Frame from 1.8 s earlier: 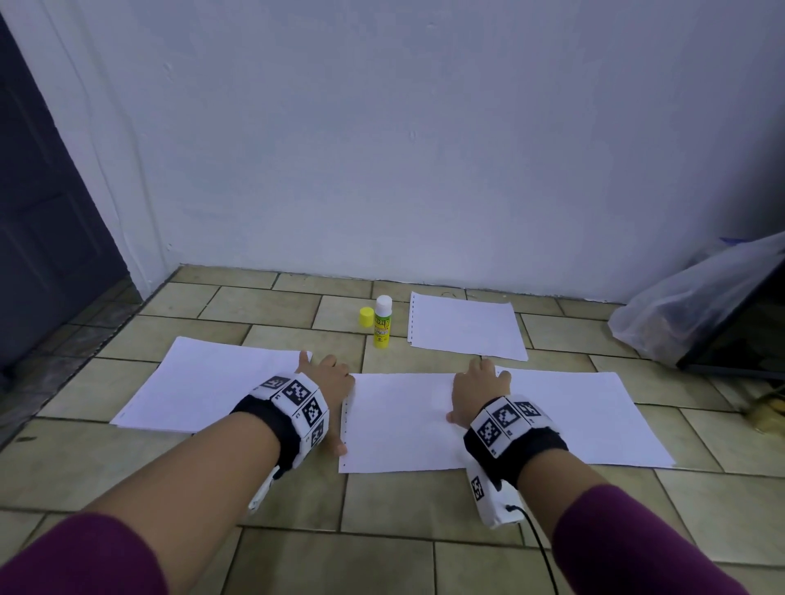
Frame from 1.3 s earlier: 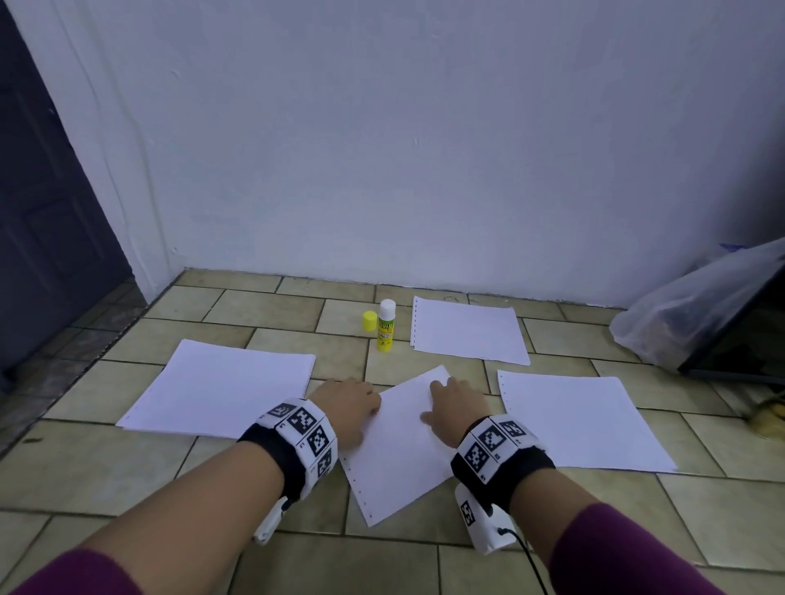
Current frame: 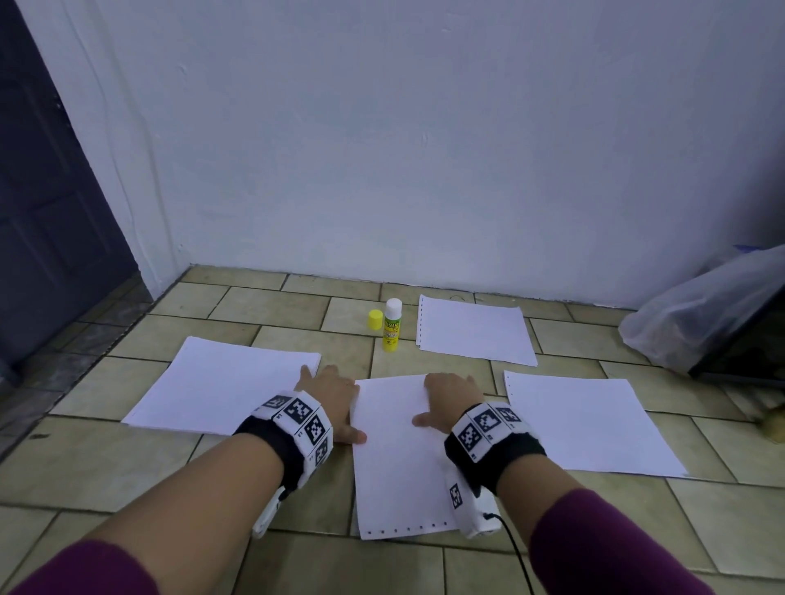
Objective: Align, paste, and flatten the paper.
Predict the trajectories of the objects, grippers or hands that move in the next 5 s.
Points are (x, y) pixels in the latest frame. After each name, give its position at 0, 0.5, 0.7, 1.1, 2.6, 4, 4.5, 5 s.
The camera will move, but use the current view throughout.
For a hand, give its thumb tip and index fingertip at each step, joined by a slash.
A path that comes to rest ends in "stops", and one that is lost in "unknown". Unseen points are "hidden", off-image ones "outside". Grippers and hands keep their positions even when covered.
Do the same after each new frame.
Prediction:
white perforated paper sheet: (407, 451) (413, 438) (414, 432) (416, 433) (411, 451) (413, 424) (418, 421) (420, 422)
left hand: (369, 436)/(352, 391) (367, 437)/(370, 403) (359, 436)/(361, 391) (357, 435)/(353, 389) (368, 446)/(361, 385) (353, 439)/(358, 385) (350, 441)/(361, 377) (339, 465)/(354, 369)
right hand: (411, 414)/(428, 386) (388, 425)/(398, 398) (388, 428)/(392, 397) (384, 428)/(371, 385) (382, 440)/(367, 387) (409, 425)/(397, 385) (479, 422)/(467, 382) (479, 463)/(468, 383)

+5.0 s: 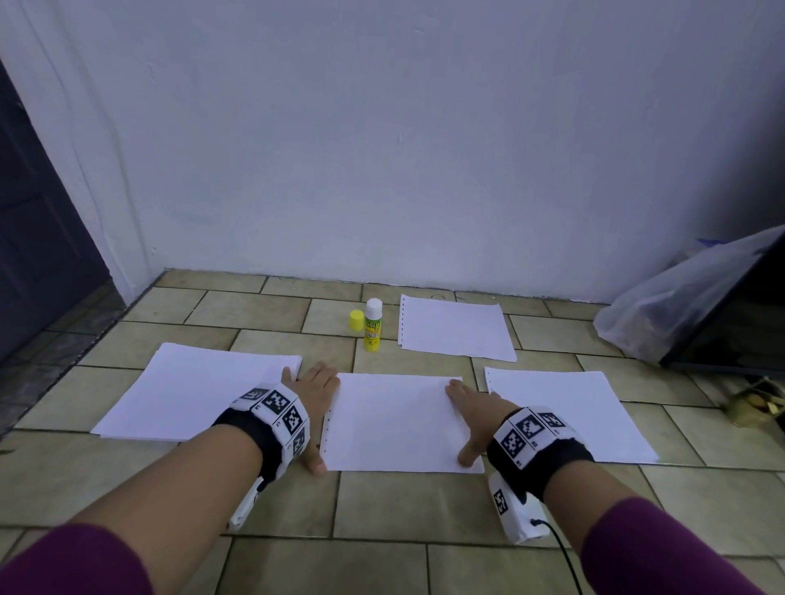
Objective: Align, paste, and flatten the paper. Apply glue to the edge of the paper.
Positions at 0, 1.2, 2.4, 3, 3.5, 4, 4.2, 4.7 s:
white perforated paper sheet: (402, 421) (405, 408) (451, 319) stops
left hand: (321, 468)/(336, 371) (321, 469)/(333, 371) (327, 393)/(328, 372) (324, 394)/(331, 370) (327, 404)/(330, 369) (326, 403)/(335, 370) (327, 450)/(323, 358) (262, 417)/(237, 380)
right hand: (461, 459)/(449, 380) (456, 434)/(445, 417) (487, 339)/(476, 324) (484, 345)/(480, 334) (472, 337)/(486, 314) (478, 486)/(486, 386) stops

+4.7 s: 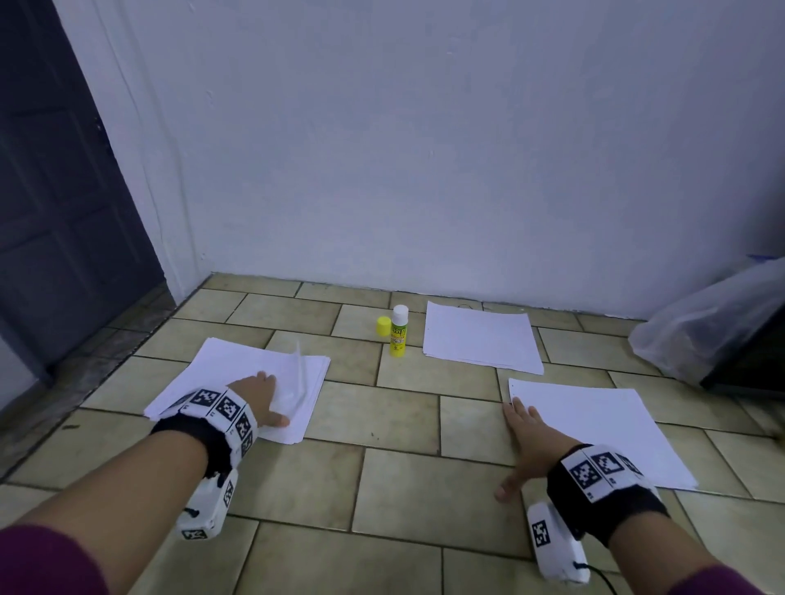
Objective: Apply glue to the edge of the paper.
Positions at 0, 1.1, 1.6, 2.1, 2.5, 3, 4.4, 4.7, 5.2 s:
white perforated paper sheet: (245, 382) (396, 423) (394, 422) (395, 424) (396, 423) (400, 422) (405, 438) (410, 428) (411, 423)
yellow glue stick: (399, 331) (399, 331) (399, 331) (401, 333) (462, 359) (451, 359) (475, 362) (445, 353) (432, 353)
left hand: (291, 413)/(270, 377) (390, 447)/(429, 414) (392, 453)/(422, 414) (391, 453)/(413, 422) (403, 452)/(428, 409) (421, 450)/(433, 400) (413, 435)/(414, 404) (413, 447)/(399, 399) (419, 441)/(401, 396)
right hand: (497, 496)/(507, 398) (539, 421)/(515, 413) (436, 358)/(443, 348) (396, 337)/(401, 327) (461, 373)/(471, 360) (448, 363)/(450, 348) (473, 364)/(477, 346) (446, 354)/(446, 341) (433, 356)/(426, 343)

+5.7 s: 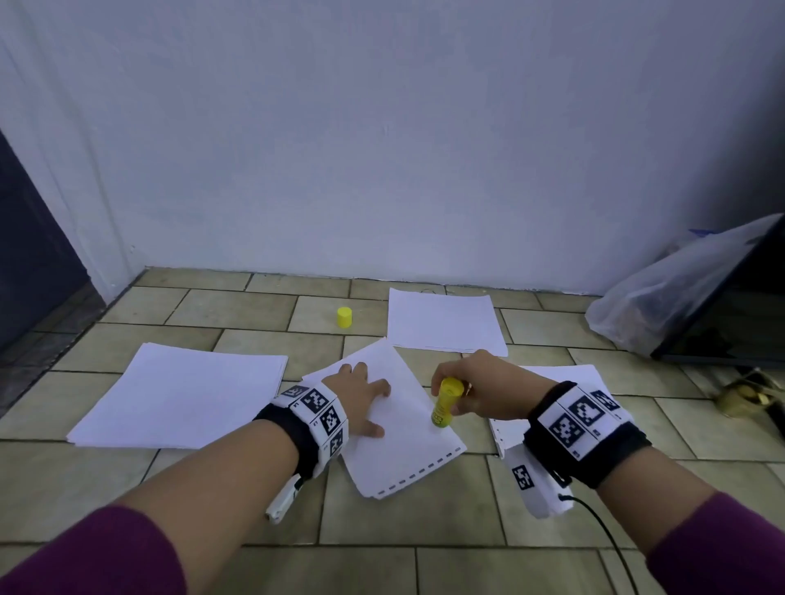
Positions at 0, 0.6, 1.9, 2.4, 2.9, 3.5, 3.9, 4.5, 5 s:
white perforated paper sheet: (381, 413) (382, 422) (378, 423) (371, 446) (374, 429) (377, 431) (378, 429) (388, 411) (380, 413)
yellow glue stick: (446, 402) (459, 357) (452, 395) (457, 362) (421, 346) (408, 370) (465, 429) (419, 332) (365, 322)
left hand: (383, 432)/(386, 389) (381, 433)/(376, 390) (373, 428)/(391, 396) (374, 454)/(387, 414) (378, 432)/(370, 393) (378, 432)/(371, 390) (373, 423)/(371, 394) (370, 432)/(357, 384) (365, 431)/(357, 379)
right hand: (450, 408)/(433, 392) (462, 358)/(460, 344) (450, 399)/(440, 381) (458, 358)/(461, 350) (420, 346)/(421, 333) (408, 372)/(402, 355) (461, 429)/(452, 413) (405, 345)/(406, 333) (364, 338)/(370, 333)

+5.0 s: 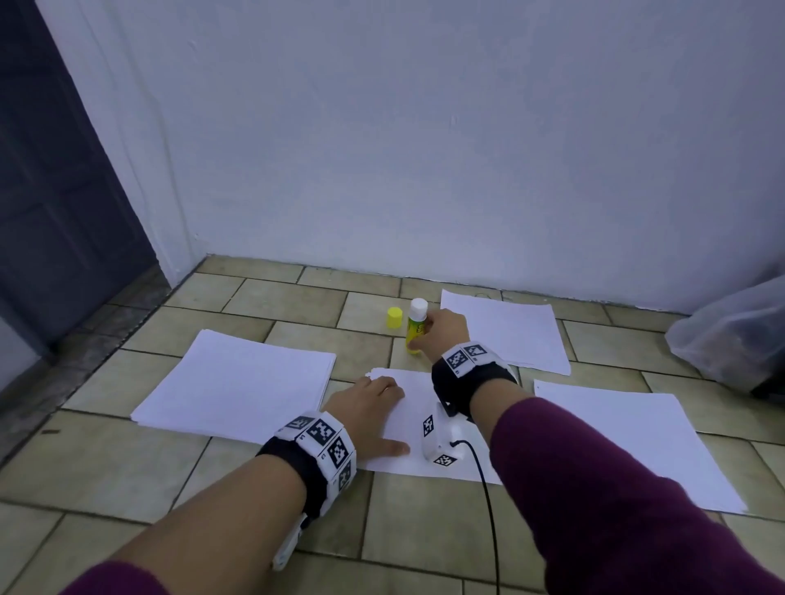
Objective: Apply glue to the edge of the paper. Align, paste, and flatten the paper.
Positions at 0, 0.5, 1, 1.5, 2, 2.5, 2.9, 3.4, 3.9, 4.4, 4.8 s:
white perforated paper sheet: (633, 438) (633, 438) (638, 448) (648, 443) (460, 431) (457, 440) (448, 442) (441, 440) (439, 445) (440, 447) (439, 451)
left hand: (411, 442)/(405, 385) (410, 441)/(405, 386) (408, 441)/(406, 388) (393, 428)/(407, 390) (387, 435)/(401, 395) (372, 428)/(381, 410) (368, 436)/(365, 411) (363, 452)/(360, 419) (364, 450)/(362, 413) (363, 453)/(364, 406) (362, 452)/(364, 405)
right hand: (415, 342)/(422, 338) (473, 350)/(484, 327) (571, 477)/(598, 415) (549, 401)/(560, 359) (406, 442)/(428, 419) (404, 445)/(429, 411) (391, 452)/(404, 409) (379, 463)/(397, 406) (375, 463)/(400, 406) (380, 467)/(402, 411) (379, 472)/(403, 409)

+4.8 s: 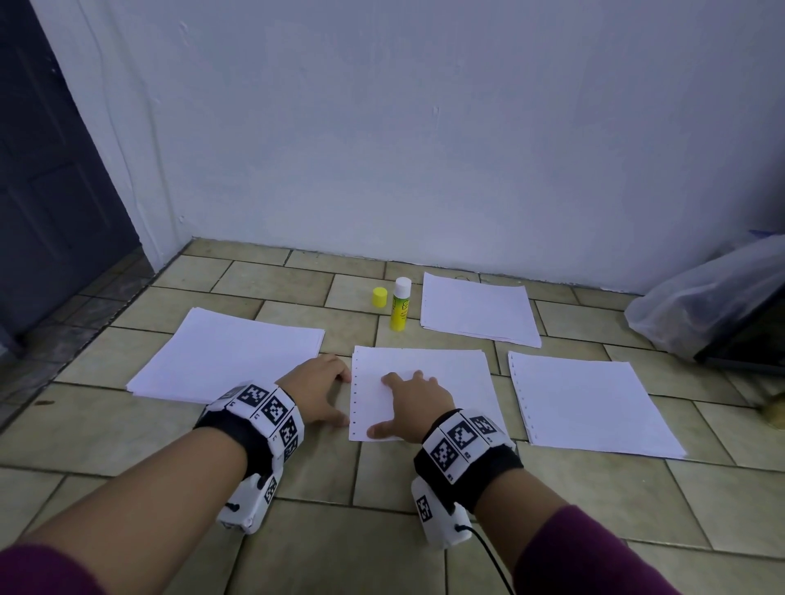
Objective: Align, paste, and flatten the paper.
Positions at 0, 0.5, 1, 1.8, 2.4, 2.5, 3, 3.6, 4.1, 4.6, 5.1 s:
white perforated paper sheet: (424, 393) (425, 393) (424, 393) (424, 395) (426, 386) (426, 387) (425, 395) (424, 395) (423, 398) (425, 426) (414, 419)
left hand: (352, 416)/(352, 376) (353, 416)/(355, 371) (361, 422)/(355, 374) (362, 422)/(361, 354) (360, 423)/(352, 343) (359, 425)/(353, 347) (360, 431)/(361, 359) (361, 432)/(359, 369) (375, 418)/(349, 378) (394, 415)/(393, 381) (382, 421)/(375, 355)
right hand: (368, 433)/(389, 379) (366, 434)/(389, 379) (363, 432)/(387, 377) (367, 415)/(392, 377) (373, 409)/(390, 372) (371, 411)/(389, 379) (371, 426)/(397, 378) (381, 392)/(399, 355) (447, 392)/(472, 363) (417, 395)/(426, 370) (394, 404)/(381, 358)

